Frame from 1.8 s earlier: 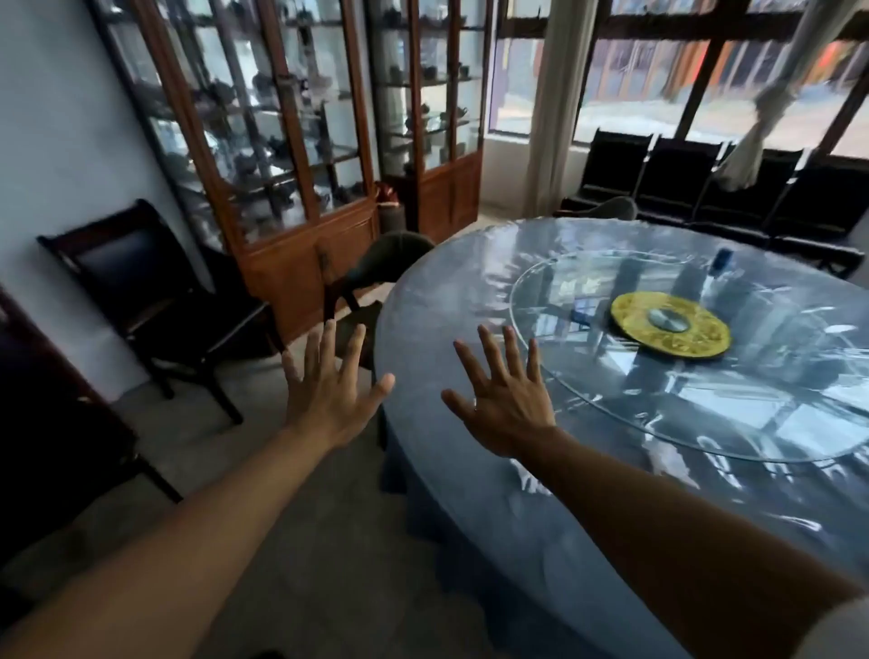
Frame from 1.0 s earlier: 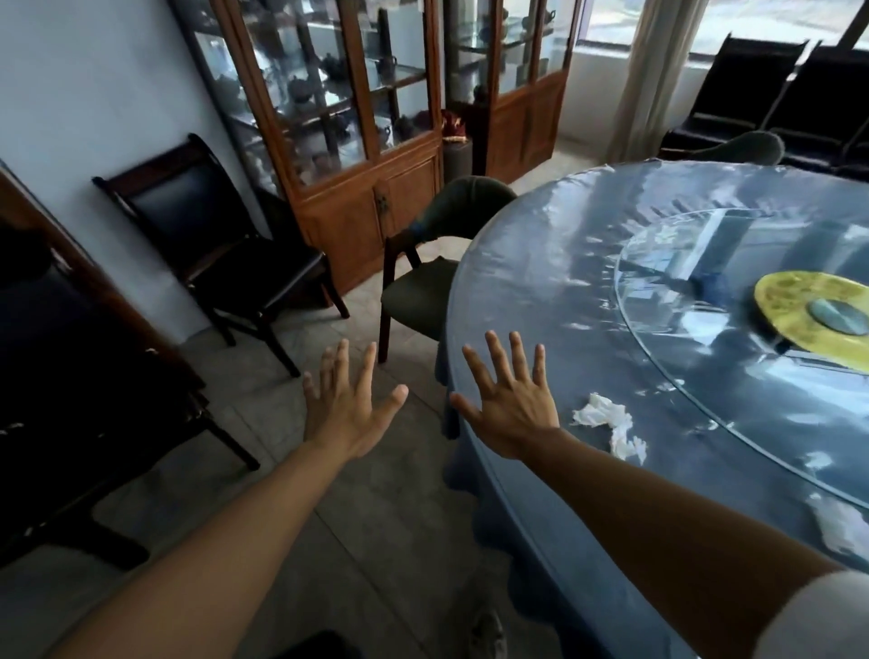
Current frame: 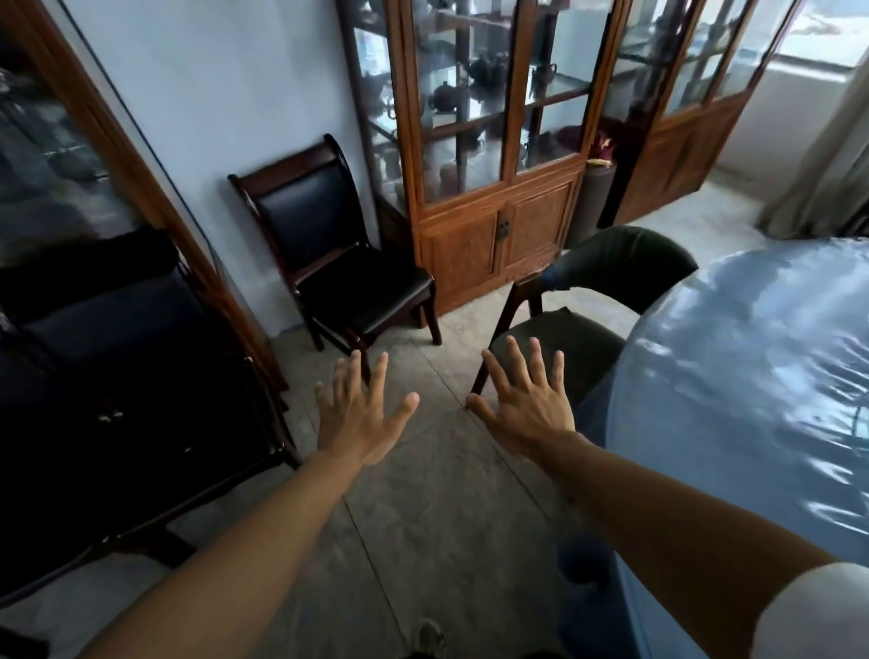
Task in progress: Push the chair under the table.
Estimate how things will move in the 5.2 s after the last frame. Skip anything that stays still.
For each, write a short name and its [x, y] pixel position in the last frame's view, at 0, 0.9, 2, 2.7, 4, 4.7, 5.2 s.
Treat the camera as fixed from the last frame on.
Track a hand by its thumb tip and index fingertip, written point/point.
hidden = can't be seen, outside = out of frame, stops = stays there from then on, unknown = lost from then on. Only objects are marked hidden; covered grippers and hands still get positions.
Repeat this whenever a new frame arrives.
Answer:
left hand: [413, 394]/[380, 352] [414, 234]/[395, 221] [466, 175]/[464, 168] [569, 167]/[573, 165] [651, 240]/[655, 258] [662, 253]/[669, 258] [639, 241]/[641, 249]
right hand: [469, 391]/[487, 346] [457, 238]/[476, 222] [489, 178]/[512, 177] [594, 175]/[618, 184] [645, 227]/[640, 248] [646, 231]/[630, 243] [614, 228]/[603, 240]

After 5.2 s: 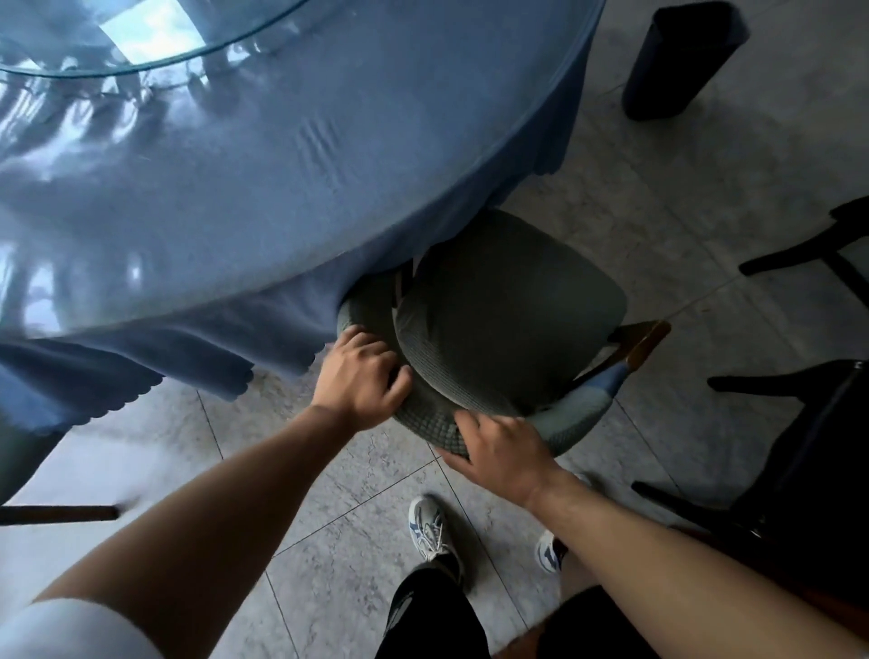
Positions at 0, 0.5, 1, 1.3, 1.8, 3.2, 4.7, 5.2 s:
green upholstered wooden armchair: [502, 326] [530, 317] [551, 282] [559, 252] [560, 227] [607, 202] [544, 165] [532, 162]
left hand: [409, 363]/[391, 380] [529, 393]/[504, 417] [632, 346]/[589, 384] [658, 279]/[613, 314] [680, 214]/[638, 242] [768, 122]/[711, 145] [588, 51]/[551, 55] [555, 40]/[519, 51]
right hand: [437, 443]/[465, 425] [582, 452]/[578, 414] [687, 375]/[645, 342] [720, 300]/[670, 283] [735, 230]/[689, 210] [776, 110]/[744, 111] [607, 31]/[581, 20] [575, 22]/[552, 15]

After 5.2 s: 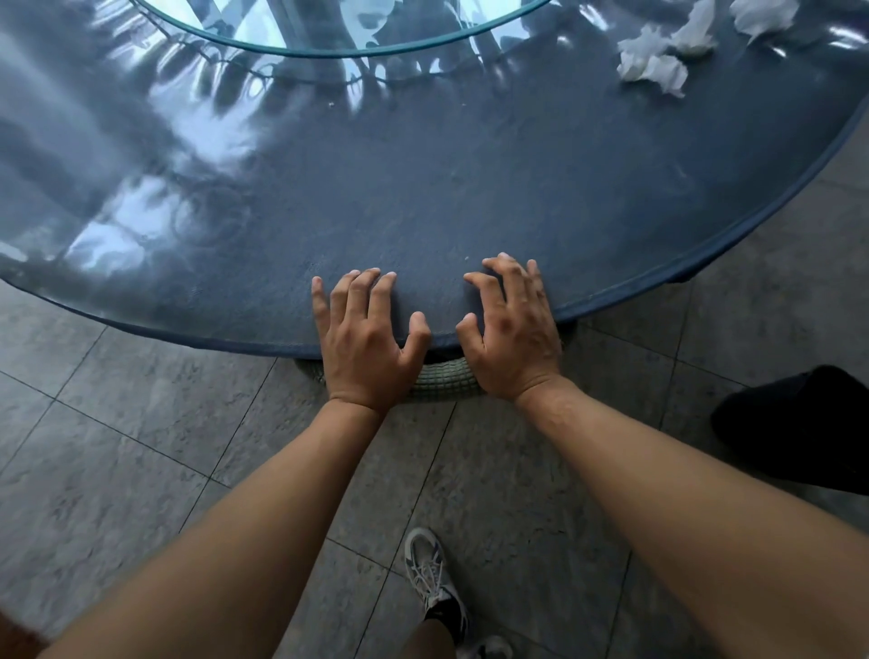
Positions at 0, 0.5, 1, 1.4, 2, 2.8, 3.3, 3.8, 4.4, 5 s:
green upholstered wooden armchair: [441, 371] [446, 372] [395, 374] [395, 374] [395, 374] hidden hidden hidden hidden hidden
left hand: [409, 311]/[384, 281] [413, 305]/[387, 275] [405, 309]/[377, 274] [279, 316]/[222, 273] outside outside outside outside outside outside
right hand: [471, 313]/[477, 280] [464, 307]/[472, 272] [446, 311]/[457, 264] [358, 290]/[362, 223] outside outside outside outside outside outside

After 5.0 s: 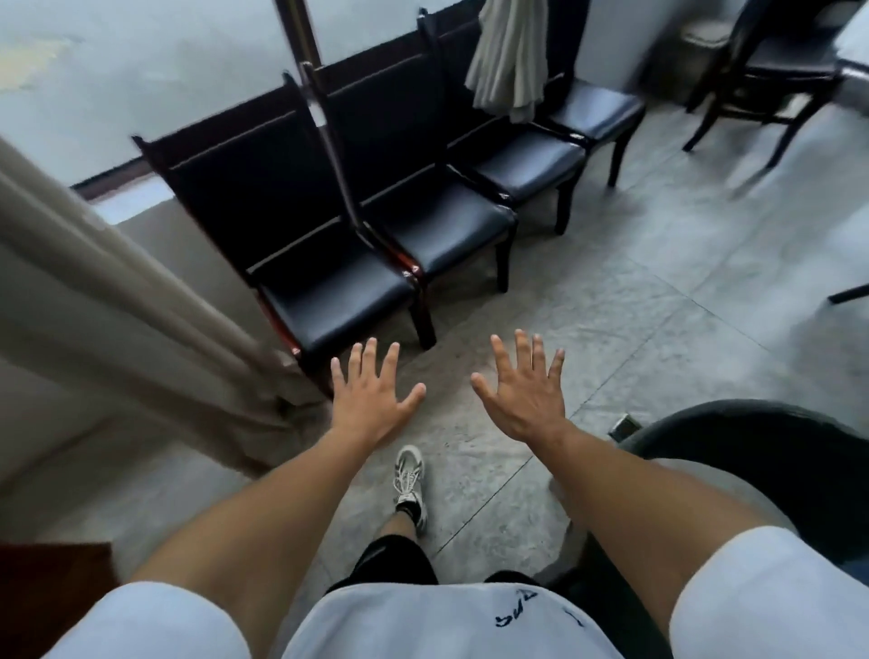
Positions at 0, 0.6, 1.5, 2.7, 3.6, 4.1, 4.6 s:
green upholstered wooden armchair: [726, 496] [726, 496] [726, 496] [717, 529] [680, 499] [648, 511] [674, 573]
left hand: [420, 382]/[392, 341] [543, 260]/[540, 231] [849, 357]/outside [816, 465]/[832, 511] [710, 412]/[727, 438] [647, 432]/[671, 448] [671, 507]/[693, 508]
right hand: [476, 372]/[499, 334] [580, 279]/[618, 273] [835, 400]/outside [782, 448]/[742, 446] [678, 415]/[666, 419] [624, 443]/[619, 457] [652, 523]/[653, 548]

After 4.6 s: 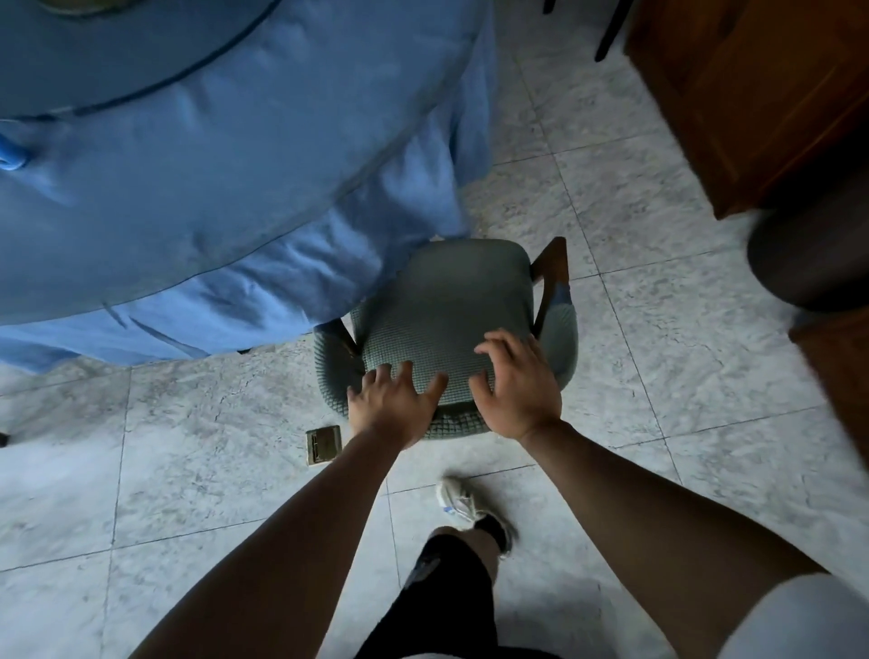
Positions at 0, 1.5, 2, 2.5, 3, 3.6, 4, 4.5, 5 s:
green upholstered wooden armchair: [448, 333] [500, 252] [439, 211] [395, 185] [383, 172] [381, 173] [329, 198] hidden hidden
left hand: [443, 373]/[408, 362] [543, 274]/[496, 271] [457, 228]/[417, 218] [364, 168]/[327, 156] [346, 150]/[310, 145] [343, 152]/[306, 158] [288, 210]/[239, 229] [85, 374]/[31, 419] outside
right hand: [480, 371]/[485, 354] [571, 246]/[550, 238] [492, 193]/[469, 179] [402, 142]/[382, 120] [381, 128]/[363, 112] [375, 133]/[364, 123] [319, 169]/[305, 160] [151, 317]/[120, 293] outside

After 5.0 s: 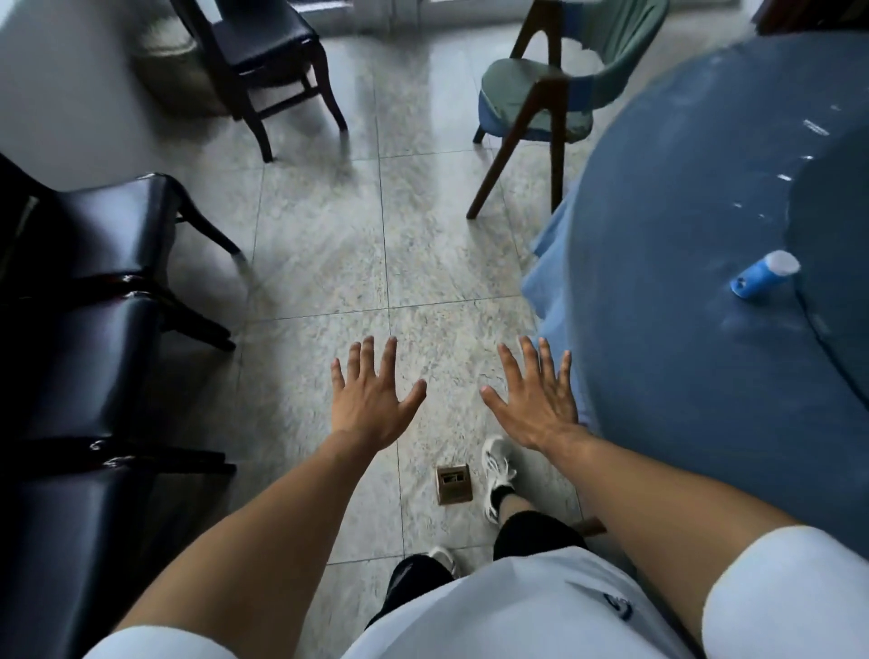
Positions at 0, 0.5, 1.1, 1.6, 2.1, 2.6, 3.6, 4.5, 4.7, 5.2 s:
left hand: [421, 379]/[387, 335] [432, 206]/[398, 182] [383, 75]/[359, 67] [367, 3]/outside outside outside outside outside outside outside
right hand: [486, 383]/[506, 341] [485, 211]/[499, 186] [424, 83]/[440, 67] [406, 12]/[425, 1] outside outside outside outside outside outside

